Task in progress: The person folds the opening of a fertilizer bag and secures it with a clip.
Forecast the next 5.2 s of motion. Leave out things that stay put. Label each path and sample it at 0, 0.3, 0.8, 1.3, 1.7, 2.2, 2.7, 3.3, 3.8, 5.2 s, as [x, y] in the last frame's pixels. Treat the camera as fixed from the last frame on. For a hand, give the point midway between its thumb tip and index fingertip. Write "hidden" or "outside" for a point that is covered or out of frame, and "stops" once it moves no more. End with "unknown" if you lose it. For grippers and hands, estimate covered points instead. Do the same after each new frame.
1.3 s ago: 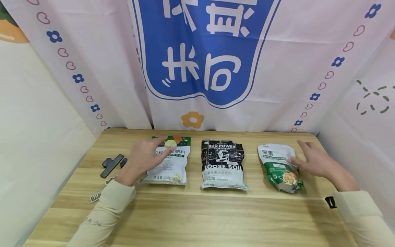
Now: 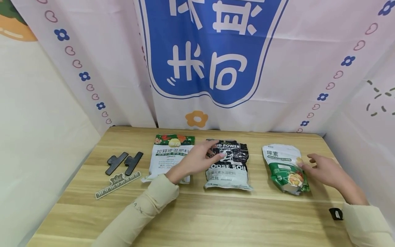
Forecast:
left hand: [217, 147] [226, 147] [241, 151] [253, 153] [260, 155] [264, 157] [266, 157] [267, 155] [267, 162] [269, 165]
right hand: [297, 159] [298, 161] [297, 164] [295, 165] [294, 165] [294, 166] [290, 173] [288, 174] [287, 175] [290, 177]

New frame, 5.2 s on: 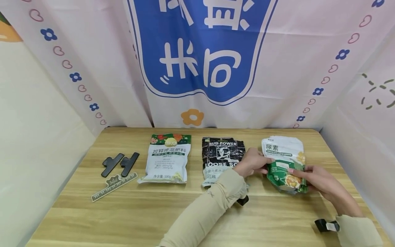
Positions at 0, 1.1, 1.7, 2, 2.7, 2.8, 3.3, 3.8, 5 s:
green and white urea fertilizer pouch: [284, 164] [275, 159] [264, 157] [261, 158] [252, 163] [252, 163] [244, 167] [238, 178] [230, 198]
left hand: [265, 162] [254, 159] [244, 155] [241, 157] [230, 163] [229, 163] [224, 167] [218, 177] [208, 195]
right hand: [287, 173] [275, 166] [266, 164] [263, 164] [255, 170] [253, 169] [246, 175] [237, 186] [227, 198]

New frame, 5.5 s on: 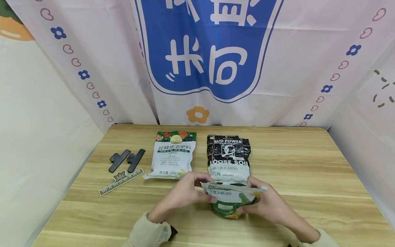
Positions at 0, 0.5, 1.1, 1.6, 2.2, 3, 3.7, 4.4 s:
green and white urea fertilizer pouch: [232, 198] [230, 198] [230, 197] [230, 195] stops
left hand: [211, 193] [213, 191] [216, 189] [216, 189] [214, 188] [215, 181] stops
right hand: [238, 204] [237, 196] [236, 194] [235, 190] [235, 187] [236, 185] [236, 184] [234, 182]

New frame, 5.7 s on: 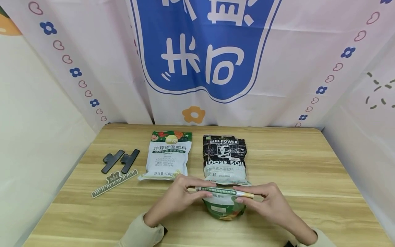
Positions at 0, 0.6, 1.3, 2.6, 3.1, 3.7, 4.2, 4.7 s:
left hand: [208, 191] [206, 191] [206, 192] [186, 181] [154, 154] [123, 142] [114, 140] [108, 151]

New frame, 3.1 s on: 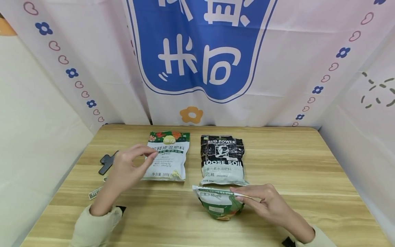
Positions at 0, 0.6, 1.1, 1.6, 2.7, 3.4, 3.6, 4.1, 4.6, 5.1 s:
black plastic bag clip: [107, 162] [107, 162] [107, 162] [109, 161] [109, 162] [107, 161] [106, 158] [105, 150] [113, 144] [124, 141]
left hand: [151, 155] [121, 143] [111, 141] [105, 152] [103, 161] [103, 154] [103, 152] [102, 144] [110, 138] [122, 136]

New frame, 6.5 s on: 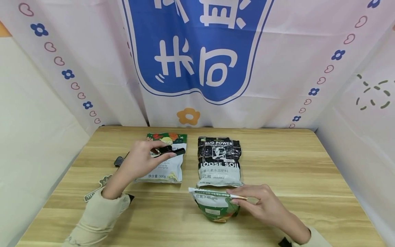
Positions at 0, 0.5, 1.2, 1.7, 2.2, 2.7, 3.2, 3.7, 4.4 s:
black plastic bag clip: [167, 152] [180, 161] [199, 175] [212, 186] [217, 191] stops
left hand: [167, 152] [180, 161] [200, 175] [211, 186] [216, 194] stops

